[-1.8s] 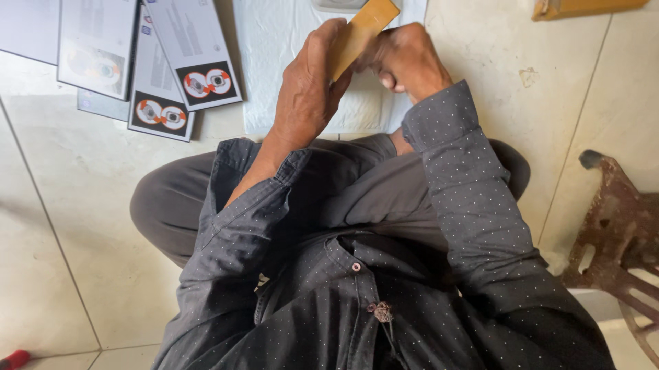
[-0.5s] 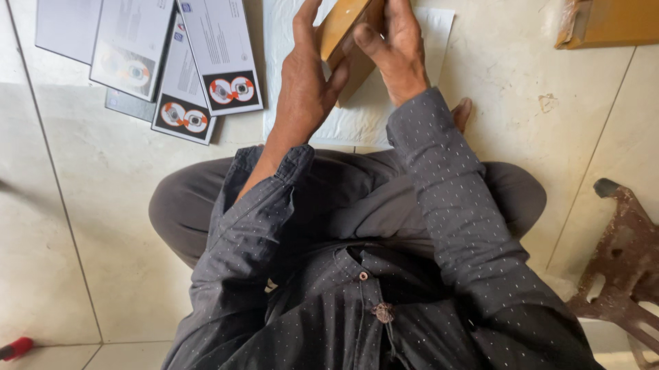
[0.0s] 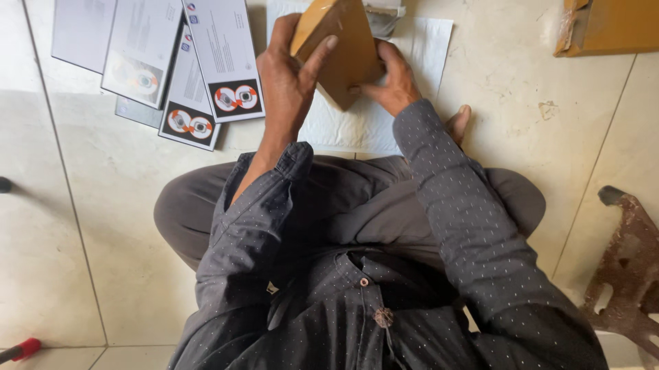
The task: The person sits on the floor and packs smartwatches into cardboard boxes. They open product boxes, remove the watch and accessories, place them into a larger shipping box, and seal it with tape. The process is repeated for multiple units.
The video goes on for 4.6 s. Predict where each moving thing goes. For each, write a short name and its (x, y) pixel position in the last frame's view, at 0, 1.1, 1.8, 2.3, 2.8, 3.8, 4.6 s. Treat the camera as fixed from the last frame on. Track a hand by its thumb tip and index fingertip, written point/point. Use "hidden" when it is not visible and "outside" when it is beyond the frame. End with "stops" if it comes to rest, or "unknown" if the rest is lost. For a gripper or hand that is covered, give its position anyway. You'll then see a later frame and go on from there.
small brown cardboard box: (338, 49) (355, 79) (362, 84) (355, 85) stops
left hand: (331, 38)/(306, 17) (318, 50)/(302, 39) (352, 70)/(330, 48) (347, 67)/(328, 49) (345, 66)/(332, 55) (343, 65)/(331, 57) (341, 65)/(328, 65)
right hand: (356, 82)/(376, 33) (392, 49)/(407, 42) (370, 71)/(394, 50) (356, 70)/(390, 54) (356, 68)/(384, 64) (368, 66)/(383, 65) (370, 64)/(384, 67)

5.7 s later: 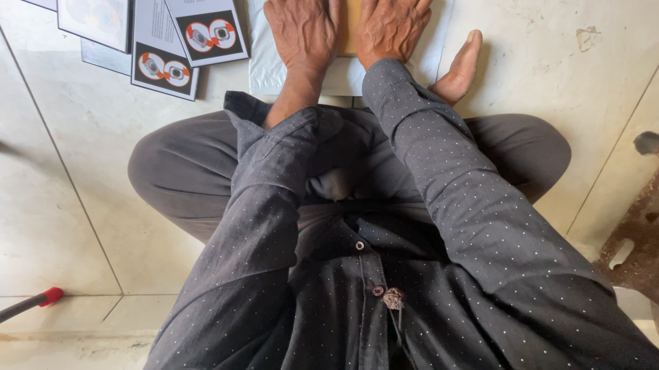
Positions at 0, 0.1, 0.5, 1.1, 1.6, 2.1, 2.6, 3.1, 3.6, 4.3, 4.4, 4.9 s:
small brown cardboard box: (347, 21) (347, 20) (347, 18) (357, 0) (352, 38) (357, 51) (368, 67) (346, 25) hidden hidden hidden hidden
black smartwatch box with white label: (205, 12) (205, 12) (205, 12) (205, 12) (205, 12) (205, 12) (205, 12) (205, 12) (205, 12) (205, 12) (205, 12) outside
left hand: outside outside outside outside (331, 17)/(283, 5) (338, 24)/(299, 25) (312, 31)/(294, 17) (362, 72)/(343, 60) outside (308, 57)/(298, 39) (277, 27)/(261, 13) (237, 20)/outside
right hand: outside outside outside outside (344, 32)/outside (391, 18)/(412, 3) (410, 27)/(432, 36) (438, 36)/(451, 35) (344, 56)/(351, 61) (335, 59)/(346, 61) stops

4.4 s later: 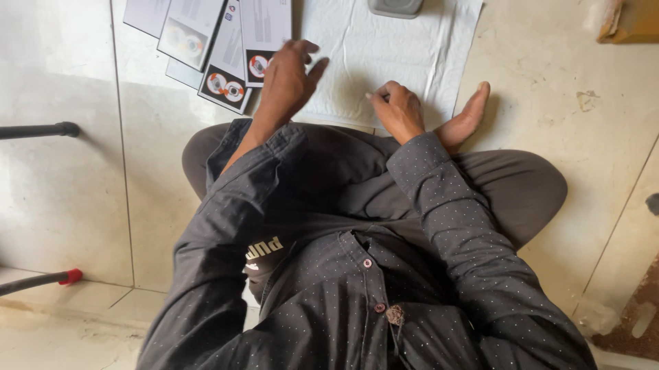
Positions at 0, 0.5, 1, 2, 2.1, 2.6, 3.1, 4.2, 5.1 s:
black smartwatch box with white label: (267, 31) (267, 26) (350, 49) (363, 60) (365, 60) (371, 60) (335, 40) (307, 81) (307, 81)
white inner box tray: hidden hidden hidden hidden hidden (379, 63) (389, 48) (289, 36) (323, 36)
orange watch strap: hidden hidden hidden hidden hidden hidden (367, 48) (377, 60) (377, 60)
white charging cable: hidden hidden hidden hidden hidden hidden (372, 51) (371, 72) (371, 72)
left hand: (327, 62)/(315, 50) (290, 54)/outside (346, 55)/(348, 44) (359, 54)/(351, 63) (359, 54)/(352, 66) (361, 56)/(350, 70) (326, 42)/(317, 38) (274, 23)/(269, 18) (310, 25)/(307, 25)
right hand: (370, 94)/(379, 98) (367, 91)/(376, 98) (383, 67)/(373, 75) (361, 86)/(362, 71) (361, 84)/(363, 74) (379, 83)/(388, 64) (400, 69)/(409, 66) (391, 76)/(393, 64) (334, 79)/(336, 61)

